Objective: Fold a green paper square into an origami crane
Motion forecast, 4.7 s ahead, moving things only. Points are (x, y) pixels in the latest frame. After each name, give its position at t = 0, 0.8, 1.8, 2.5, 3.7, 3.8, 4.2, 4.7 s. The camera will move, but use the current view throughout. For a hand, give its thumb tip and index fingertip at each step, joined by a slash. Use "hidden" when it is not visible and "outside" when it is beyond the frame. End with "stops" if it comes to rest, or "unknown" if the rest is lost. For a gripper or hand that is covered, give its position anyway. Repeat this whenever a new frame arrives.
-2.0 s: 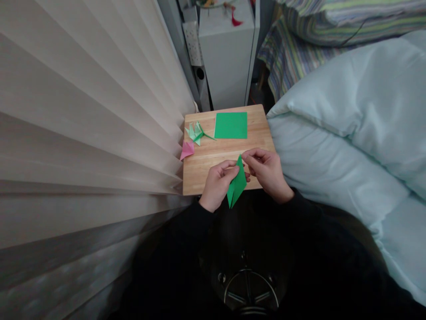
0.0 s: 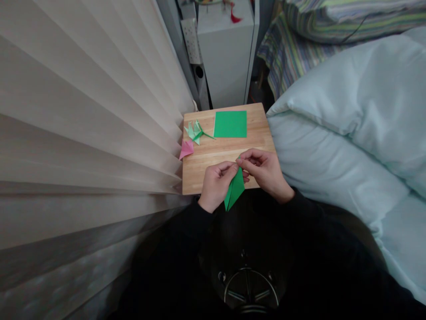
partly folded green origami paper: (235, 186) (235, 188) (236, 186) (239, 180) (244, 167) stops
left hand: (243, 163)/(244, 170) (243, 164)/(245, 172) (243, 162)/(246, 172) (246, 165)/(248, 171) (240, 165)/(238, 160) (241, 165)/(238, 161) (240, 164)/(240, 159) (238, 165)/(236, 160)
right hand: (235, 162)/(240, 164) (238, 160)/(240, 165) (241, 156)/(243, 167) (241, 156)/(245, 162) (250, 146)/(258, 158) (251, 146)/(258, 158) (251, 146)/(258, 158) (248, 147)/(253, 156)

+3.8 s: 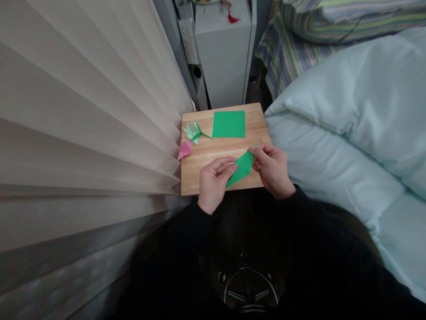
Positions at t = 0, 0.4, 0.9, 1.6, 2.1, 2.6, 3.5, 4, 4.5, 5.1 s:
partly folded green origami paper: (242, 167) (242, 167) (241, 166) (241, 164) (237, 168) (238, 169) (242, 171) (226, 162) (226, 171) (232, 155)
left hand: (239, 165)/(237, 161) (238, 164)/(238, 159) (237, 165)/(235, 160) (235, 164)/(234, 158) (233, 162)/(230, 164) (237, 165)/(231, 163) (240, 170)/(237, 164) (230, 158)/(229, 161) (224, 157)/(226, 156) (232, 158)/(229, 158)
right hand: (249, 146)/(257, 158) (250, 146)/(257, 158) (247, 147)/(252, 156) (241, 152)/(247, 160) (234, 158)/(240, 163) (231, 161)/(238, 165) (237, 155)/(239, 168) (230, 163)/(236, 164) (237, 173)/(237, 167) (237, 161)/(240, 158)

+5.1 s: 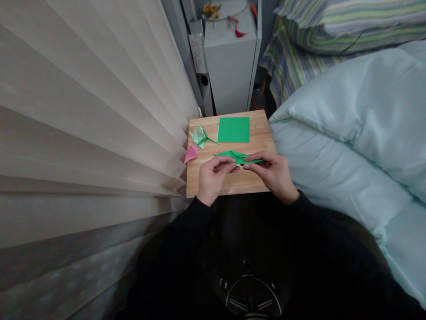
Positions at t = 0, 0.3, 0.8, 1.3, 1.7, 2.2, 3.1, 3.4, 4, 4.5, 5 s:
partly folded green origami paper: (238, 159) (238, 159) (237, 160) (236, 159) (234, 159) (241, 174) (244, 178) (238, 177) (236, 178) stops
left hand: (238, 162)/(234, 162) (239, 163)/(237, 163) (239, 163)/(234, 166) (238, 161)/(223, 157) (237, 160)/(204, 139) (245, 170)/(241, 166) (241, 167)/(239, 168) (242, 173)/(237, 166) (238, 183)/(239, 177) (247, 186)/(238, 185) (244, 186)/(237, 186)
right hand: (242, 166)/(245, 162) (242, 166)/(245, 165) (241, 166)/(248, 168) (240, 166)/(251, 163) (245, 161)/(256, 151) (243, 168)/(252, 158) (239, 168)/(243, 173) (241, 166)/(246, 167) (244, 176)/(246, 173) (242, 181)/(247, 180) (242, 184)/(249, 181)

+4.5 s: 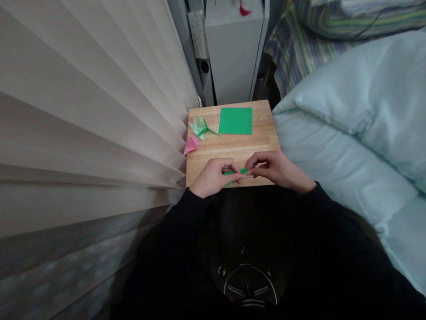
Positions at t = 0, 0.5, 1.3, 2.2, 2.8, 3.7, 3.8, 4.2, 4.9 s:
partly folded green origami paper: (236, 172) (237, 173) (235, 170) (237, 177) (236, 178) (231, 182) (230, 184) (230, 187) (230, 188)
left hand: (249, 179)/(239, 177) (246, 179)/(238, 179) (245, 167)/(238, 162) (248, 168)/(240, 160) (246, 169)/(241, 162) (249, 171)/(245, 171) (249, 173)/(246, 173) (248, 177)/(247, 177) (248, 181)/(247, 180)
right hand: (244, 174)/(249, 173) (243, 177)/(251, 173) (245, 157)/(252, 152) (243, 158)/(249, 158) (241, 163)/(247, 161) (246, 169)/(248, 168) (245, 170)/(247, 169) (243, 173)/(248, 173) (245, 177)/(248, 177)

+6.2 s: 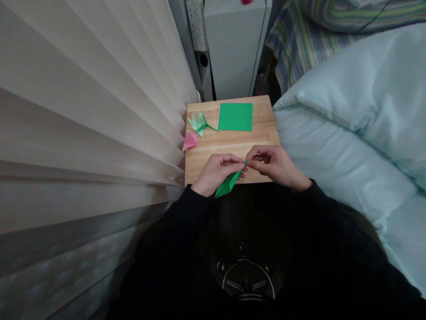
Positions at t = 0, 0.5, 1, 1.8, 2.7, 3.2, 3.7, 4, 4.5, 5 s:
partly folded green origami paper: (230, 180) (232, 181) (233, 181) (233, 182) (243, 174) (243, 175) (247, 176) stops
left hand: (248, 167)/(246, 166) (250, 164)/(244, 165) (251, 162)/(244, 165) (252, 164)/(246, 166) (241, 154)/(235, 152) (235, 149)/(233, 154) (241, 156)/(234, 155) (239, 154)/(232, 155) stops
right hand: (243, 165)/(248, 164) (242, 162)/(247, 162) (243, 159)/(248, 160) (242, 160)/(248, 163) (234, 162)/(240, 169) (233, 164)/(238, 170) (235, 160)/(237, 166) (234, 161)/(238, 168) stops

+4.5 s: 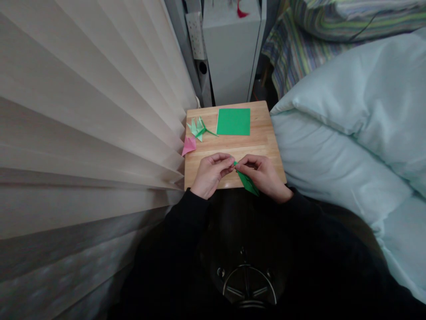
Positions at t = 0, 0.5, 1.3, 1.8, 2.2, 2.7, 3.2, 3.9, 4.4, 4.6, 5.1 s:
partly folded green origami paper: (246, 180) (244, 182) (244, 179) (239, 173) (236, 167) (234, 165) (225, 166) (230, 175) (233, 172) stops
left hand: (237, 160)/(232, 159) (236, 159)/(230, 161) (240, 161)/(235, 164) (235, 156)/(229, 158) (238, 158)/(232, 161) (236, 155)/(228, 163) (228, 151)/(225, 155) (244, 168)/(238, 161) (246, 169)/(236, 161) (248, 172)/(237, 163) (250, 175)/(240, 168)
right hand: (233, 165)/(237, 171) (232, 167)/(236, 173) (236, 163)/(239, 169) (235, 162)/(238, 169) (235, 161)/(237, 166) (237, 160)/(237, 169) (233, 170)/(233, 177) (240, 160)/(244, 161) (238, 161)/(246, 160) (240, 158)/(246, 161) (237, 161)/(246, 166)

